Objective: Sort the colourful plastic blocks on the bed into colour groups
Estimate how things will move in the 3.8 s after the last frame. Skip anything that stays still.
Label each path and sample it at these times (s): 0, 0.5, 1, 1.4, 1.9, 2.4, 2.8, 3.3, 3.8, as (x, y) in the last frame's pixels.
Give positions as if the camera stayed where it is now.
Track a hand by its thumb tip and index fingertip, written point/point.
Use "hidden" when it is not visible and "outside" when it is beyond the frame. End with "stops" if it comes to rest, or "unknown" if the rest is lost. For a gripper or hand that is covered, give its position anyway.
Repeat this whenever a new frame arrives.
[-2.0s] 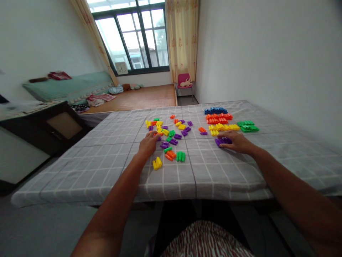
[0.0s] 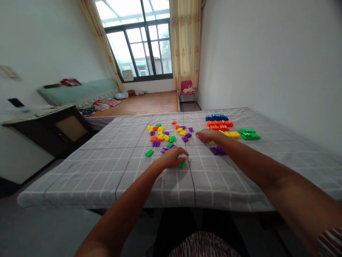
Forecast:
orange plastic block: (200, 136) (194, 138) (188, 139) (183, 140) stops
purple plastic block: (185, 139) (185, 139) (189, 136) (193, 132) (237, 140) hidden hidden hidden hidden
green plastic block: (182, 165) (157, 158) hidden hidden hidden hidden hidden hidden hidden
left hand: (186, 160)/(188, 157) (160, 149)/(167, 148) (163, 148)/(168, 146) (163, 147)/(167, 146) (166, 144)/(168, 144) (173, 142)/(175, 141) (173, 142)/(177, 141) (173, 131)/(175, 129) (177, 133)/(181, 129)
right hand: (202, 141)/(194, 136) (180, 137)/(178, 135) (177, 138)/(175, 136) (196, 134)/(193, 131) (238, 144)/(239, 142) (220, 139)/(219, 138) (186, 144)/(184, 144) (187, 147)/(185, 147) (191, 141)/(188, 141)

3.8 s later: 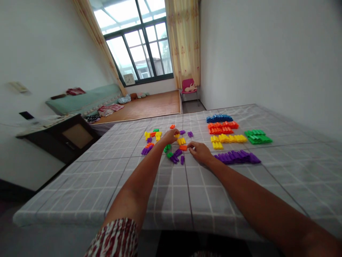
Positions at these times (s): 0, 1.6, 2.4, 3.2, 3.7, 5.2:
yellow plastic block: (181, 141) (229, 141) hidden hidden hidden hidden
purple plastic block: (149, 140) (149, 140) (149, 140) (150, 140) (141, 130) (184, 141)
left hand: (175, 139)/(180, 135) (180, 143)/(183, 141) (168, 143)/(172, 139) (146, 142)/(149, 138) (144, 133)/(146, 133) (184, 141)/(185, 144)
right hand: (190, 149)/(187, 149) (232, 146)/(229, 142) (179, 142)/(177, 141) (156, 137)/(153, 137) (152, 139)/(149, 132) (221, 132)/(225, 132)

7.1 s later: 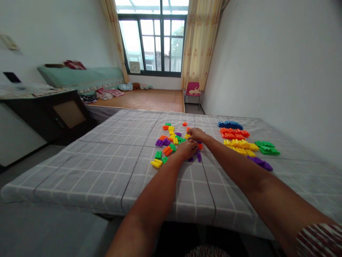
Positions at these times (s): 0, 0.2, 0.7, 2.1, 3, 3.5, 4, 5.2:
yellow plastic block: (188, 136) (196, 135) (251, 144) hidden hidden hidden hidden hidden
yellow plastic block: (172, 128) (172, 128) (172, 128) (172, 128) (255, 145) (253, 145) hidden hidden
yellow plastic block: hidden hidden hidden hidden hidden (175, 136) (175, 136) (243, 132)
left hand: (197, 148)/(198, 148) (196, 148)/(197, 148) (195, 147)/(197, 147) (178, 140)/(179, 139) (185, 139)/(187, 139) (205, 153)/(209, 153) unknown
right hand: (187, 139)/(187, 135) (197, 138)/(197, 135) (252, 148)/(255, 148) (173, 130)/(172, 126) (259, 145)/(262, 146) (257, 145)/(259, 148) (182, 137)/(180, 135) (242, 131)/(243, 130)

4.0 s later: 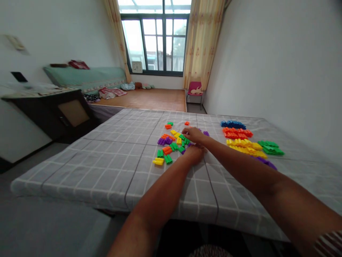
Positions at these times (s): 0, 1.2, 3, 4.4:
yellow plastic block: (177, 136) (246, 131) hidden hidden
yellow plastic block: (174, 132) (174, 132) (183, 130) hidden
right hand: (185, 136)/(183, 134) (245, 131)/(246, 129) (186, 134)/(184, 129) (195, 142)/(189, 137)

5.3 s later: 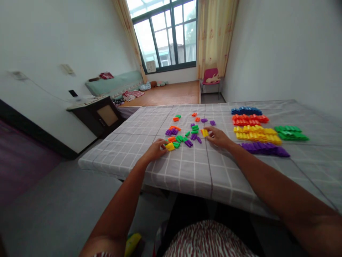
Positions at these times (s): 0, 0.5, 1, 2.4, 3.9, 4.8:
yellow plastic block: (170, 146) (167, 150) (187, 140) hidden hidden hidden
yellow plastic block: (204, 133) (205, 138) (244, 119) hidden hidden hidden
orange plastic block: (172, 140) (172, 140) (172, 140) (172, 140) (190, 124) (247, 113)
left hand: (168, 152)/(170, 146) (171, 152)/(169, 148) (190, 144)/(191, 138) (172, 129)/(172, 126) (168, 128)/(170, 127) (169, 128)/(170, 128)
right hand: (207, 138)/(203, 130) (205, 142)/(202, 136) (243, 124)/(243, 118) (246, 121)/(243, 120) (195, 129)/(186, 126) (251, 116)/(242, 108)

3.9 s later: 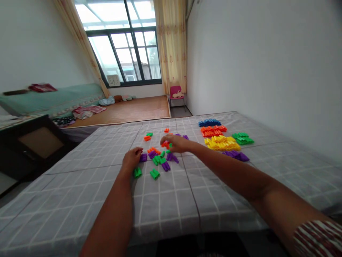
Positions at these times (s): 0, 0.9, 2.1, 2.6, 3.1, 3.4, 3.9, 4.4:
orange plastic block: (166, 145) (213, 125) hidden hidden hidden hidden hidden hidden
orange plastic block: (148, 138) (148, 138) (148, 138) (146, 139) (158, 143) (162, 144) (219, 121) hidden
right hand: (171, 150)/(162, 147) (216, 127)/(208, 121) (167, 131)/(166, 128) (146, 142)/(145, 140) (159, 147)/(155, 143) (165, 145)/(159, 142) (220, 124)/(215, 118) unknown

